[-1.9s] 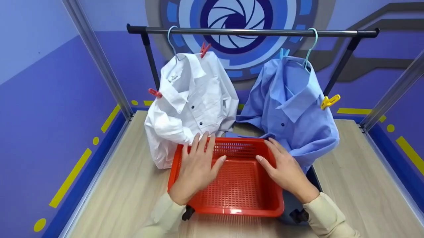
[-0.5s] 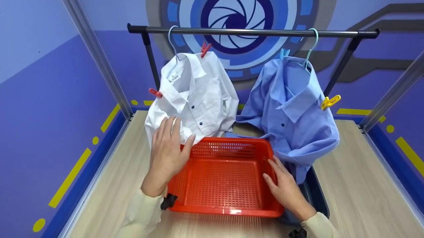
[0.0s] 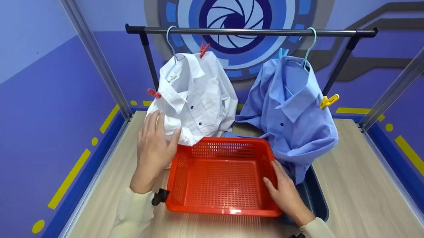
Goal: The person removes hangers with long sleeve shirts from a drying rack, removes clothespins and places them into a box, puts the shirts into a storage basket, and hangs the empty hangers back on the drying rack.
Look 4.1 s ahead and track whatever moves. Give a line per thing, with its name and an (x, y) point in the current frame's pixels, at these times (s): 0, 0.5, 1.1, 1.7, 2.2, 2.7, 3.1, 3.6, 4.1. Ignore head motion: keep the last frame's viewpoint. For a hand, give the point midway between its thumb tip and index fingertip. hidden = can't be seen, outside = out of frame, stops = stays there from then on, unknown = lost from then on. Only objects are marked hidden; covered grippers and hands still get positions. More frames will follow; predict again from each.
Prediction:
left hand: (174, 123) (160, 117) (154, 112) (157, 108) (160, 104) (166, 102) (166, 99) (169, 99) (171, 109)

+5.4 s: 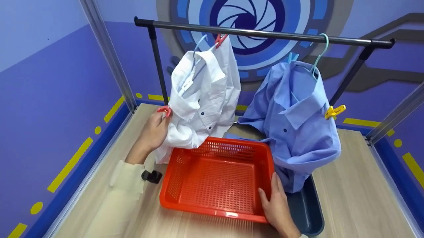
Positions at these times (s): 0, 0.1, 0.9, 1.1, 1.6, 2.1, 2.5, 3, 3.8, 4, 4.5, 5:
white long-sleeve shirt: (204, 99) (205, 102) (208, 114) (208, 117) (211, 115) (210, 117) (210, 120) (207, 124) (205, 132) (205, 133) (204, 136) (203, 140)
light blue hanger: (195, 58) (197, 61) (210, 97) (213, 103) (225, 122) (225, 128) (226, 135) (226, 142) (226, 152) (226, 153) (227, 157) (229, 162)
red clothespin: (220, 41) (223, 43) (237, 64) (239, 69) (249, 80) (249, 85) (251, 91) (252, 99) (252, 109) (253, 112) (254, 117) (257, 123)
red clothespin: (164, 110) (165, 115) (172, 137) (172, 141) (179, 151) (178, 156) (177, 159) (177, 163) (177, 170) (177, 171) (180, 174) (180, 178)
left hand: (176, 118) (176, 121) (182, 131) (180, 134) (182, 140) (182, 145) (182, 146) (182, 150) (182, 156) (183, 156) (185, 161) (186, 163)

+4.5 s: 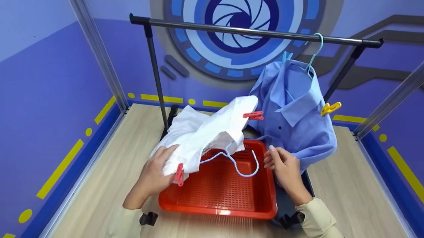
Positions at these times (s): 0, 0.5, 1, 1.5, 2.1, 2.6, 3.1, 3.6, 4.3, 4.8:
light blue hanger: (227, 155) (229, 161) (229, 163) (230, 166) (229, 167) (229, 168) (229, 166) (229, 165) (230, 161) (230, 158)
red clothespin: (253, 115) (256, 121) (257, 123) (257, 125) (257, 127) (257, 128) (258, 128) (259, 131) (260, 137) (262, 142)
right hand: (270, 154) (271, 144) (268, 138) (267, 133) (266, 133) (267, 134) (267, 134) (269, 136) (269, 142) (272, 147)

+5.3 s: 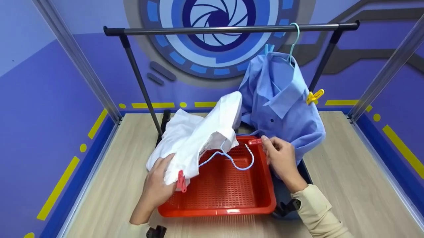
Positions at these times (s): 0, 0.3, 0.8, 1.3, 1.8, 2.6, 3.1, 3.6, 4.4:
red clothespin: (255, 141) (256, 145) (260, 149) (264, 155) (268, 161) (278, 167) (276, 173) (275, 183) (278, 193)
right hand: (266, 146) (267, 149) (270, 154) (273, 159) (278, 165) (286, 170) (283, 175) (278, 186) (279, 194)

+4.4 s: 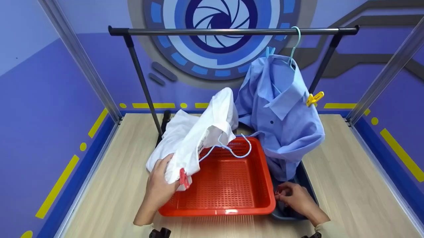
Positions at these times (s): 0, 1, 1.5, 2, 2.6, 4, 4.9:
light blue hanger: (223, 147) (225, 139) (227, 133) (227, 128) (229, 128) (232, 128) (233, 128)
red clothespin: (184, 178) (188, 173) (191, 169) (195, 166) (199, 167) (204, 167) (205, 166)
left hand: (182, 169) (183, 165) (185, 161) (187, 159) (190, 159) (196, 160) (197, 161)
right hand: (278, 195) (279, 187) (280, 180) (273, 178) (260, 175) (229, 175) (215, 180)

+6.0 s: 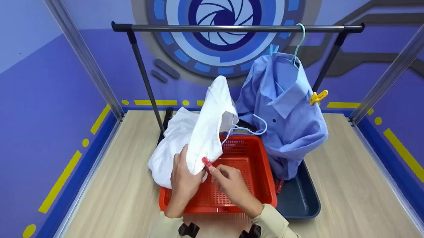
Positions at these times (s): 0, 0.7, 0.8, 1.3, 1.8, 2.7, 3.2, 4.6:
red clothespin: (207, 163) (208, 165) (209, 165) (210, 166) (210, 169) (218, 164) (223, 163) (248, 157)
right hand: (213, 176) (215, 176) (216, 177) (218, 178) (220, 180) (226, 177) (231, 177) (253, 170)

